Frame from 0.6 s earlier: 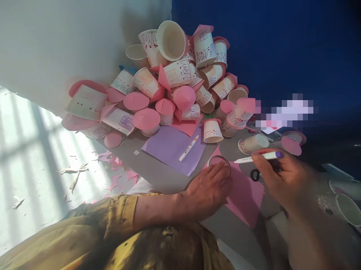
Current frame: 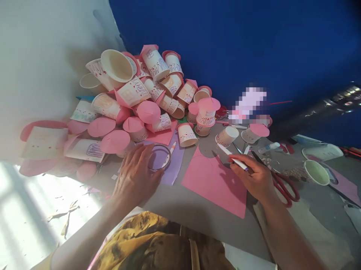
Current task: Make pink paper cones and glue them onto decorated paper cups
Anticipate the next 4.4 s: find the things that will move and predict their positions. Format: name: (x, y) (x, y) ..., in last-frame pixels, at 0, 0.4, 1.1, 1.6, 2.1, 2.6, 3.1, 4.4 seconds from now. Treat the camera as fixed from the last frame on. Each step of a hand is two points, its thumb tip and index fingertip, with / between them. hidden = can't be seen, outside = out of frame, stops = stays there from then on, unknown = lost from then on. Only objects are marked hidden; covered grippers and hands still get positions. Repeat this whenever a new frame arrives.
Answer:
white marker with purple end: (233, 157) (241, 159) (245, 144) (241, 147) stops
pink paper sheet: (215, 182) (215, 182) (219, 180) (214, 184) (218, 203) (215, 199) (211, 190) (202, 174)
black-handled scissors: (241, 152) (241, 152) (241, 152) (241, 152) (244, 158) (293, 180) (264, 165) (240, 165)
left hand: (159, 167)/(158, 146) (190, 185)/(190, 176) (188, 173)/(188, 177) (188, 170)/(180, 161) (207, 167)/(201, 163) (211, 159)/(203, 156) (206, 153)/(200, 150) (201, 145)/(203, 144)
right hand: (232, 164)/(230, 159) (244, 162)/(240, 160) (246, 146)/(247, 143) (267, 158)/(263, 160) (254, 166)/(254, 167) (285, 180)/(280, 179) (264, 171)/(251, 163) (243, 167)/(234, 178)

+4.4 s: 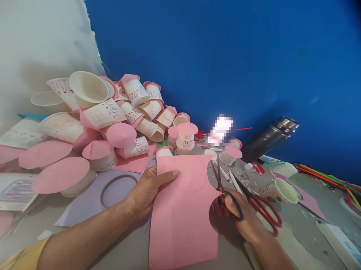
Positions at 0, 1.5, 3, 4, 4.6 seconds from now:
black-handled scissors: (223, 193) (218, 203) (224, 204) (226, 204) (228, 205)
left hand: (181, 173)/(184, 170) (182, 174)/(185, 171) (184, 176)/(184, 177) (187, 179)/(187, 180) (187, 180)/(187, 183)
right hand: (227, 195)/(220, 210) (216, 210)/(217, 221) (222, 213)/(224, 221) (224, 215)/(227, 222) (228, 217)/(230, 224)

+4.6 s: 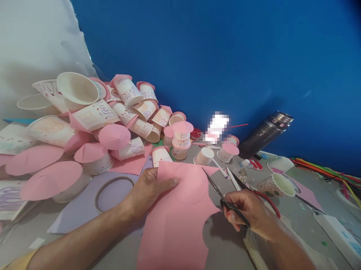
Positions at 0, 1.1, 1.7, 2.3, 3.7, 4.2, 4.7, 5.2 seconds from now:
pink paper sheet: (176, 214) (173, 219) (172, 221) (171, 224) (181, 178) (160, 158) stops
black-handled scissors: (225, 202) (228, 204) (229, 205) (231, 204) (221, 195) (207, 199) stops
left hand: (183, 179)/(184, 182) (185, 184)/(184, 185) (185, 186)/(184, 189) (187, 190)/(184, 193) (191, 200)/(182, 227) (172, 169)/(178, 164) (174, 170)/(177, 163) (177, 170)/(180, 166)
right hand: (225, 214)/(228, 221) (225, 218)/(237, 224) (226, 224)/(237, 224) (227, 217)/(242, 220) (203, 200)/(205, 196) (208, 204)/(203, 222) (206, 206)/(204, 221) (207, 205)/(206, 220)

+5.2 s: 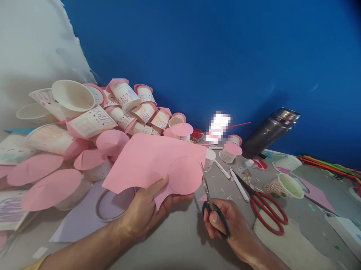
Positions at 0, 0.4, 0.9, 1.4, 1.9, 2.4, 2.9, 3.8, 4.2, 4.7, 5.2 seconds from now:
pink paper sheet: (159, 165) (159, 166) (159, 166) (159, 166) (159, 165) (160, 165) (160, 166) (158, 160) (160, 160) (160, 159) (160, 156)
left hand: (177, 175)/(181, 170) (177, 176)/(182, 172) (178, 177)/(183, 173) (179, 177)/(182, 173) (178, 176)/(183, 176) (177, 176)/(183, 179) (175, 177)/(181, 179) (171, 174)/(182, 182) (172, 177)/(184, 194) (171, 176)/(182, 192) (166, 177)/(178, 185)
right hand: (208, 212)/(208, 227) (208, 212)/(209, 227) (209, 213)/(207, 226) (209, 213)/(207, 227) (211, 213)/(206, 226) (211, 215)/(207, 227) (211, 215)/(209, 228) (211, 219)/(208, 228) (213, 220)/(208, 228) (212, 221)/(212, 231) (214, 225)/(216, 234)

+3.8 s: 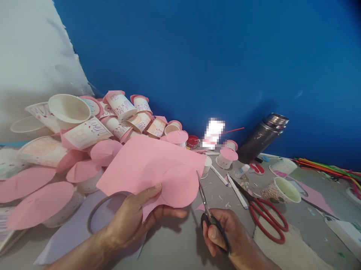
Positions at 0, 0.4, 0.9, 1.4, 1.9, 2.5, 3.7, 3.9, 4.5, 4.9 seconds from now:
pink paper sheet: (153, 170) (155, 169) (155, 168) (154, 165) (155, 166) (153, 166) (153, 163) (153, 165) (156, 168) (163, 167)
black-handled scissors: (208, 214) (209, 215) (210, 217) (209, 219) (209, 218) (209, 220) (208, 227) (208, 228) (207, 231) (210, 222)
left hand: (165, 183)/(178, 191) (166, 187)/(180, 203) (166, 185)/(178, 202) (160, 186)/(173, 194) (162, 193)/(164, 214) (159, 199)/(152, 232) (151, 201)/(145, 223) (149, 202)/(149, 219) (149, 207)/(143, 232) (144, 188)/(163, 195)
right hand: (207, 230)/(206, 240) (208, 230)/(206, 239) (208, 232)/(209, 243) (210, 235)/(214, 245) (209, 236)/(212, 246) (208, 236)/(210, 245) (206, 247)/(214, 253) (206, 250)/(216, 255) (205, 251)/(216, 257) (207, 238)/(214, 248)

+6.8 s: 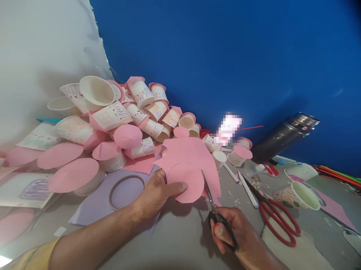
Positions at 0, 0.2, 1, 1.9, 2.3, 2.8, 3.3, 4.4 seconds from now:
pink paper sheet: (189, 165) (187, 167) (185, 167) (186, 170) (186, 171) (187, 174) (187, 177) (187, 177)
black-handled scissors: (215, 212) (213, 216) (212, 217) (213, 219) (214, 220) (215, 222) (215, 224) (216, 225)
left hand: (189, 184)/(188, 182) (185, 174)/(183, 176) (183, 169)/(179, 175) (183, 171)/(185, 171) (184, 171)/(185, 170) (184, 173)/(184, 169) (185, 175)/(186, 177) (185, 178)/(185, 181)
right hand: (215, 226)/(216, 239) (213, 230)/(218, 242) (209, 233)/(216, 243) (211, 234)/(216, 245) (213, 237)/(221, 248) (212, 237)/(222, 247) (213, 239)/(223, 248) (211, 242)/(222, 250)

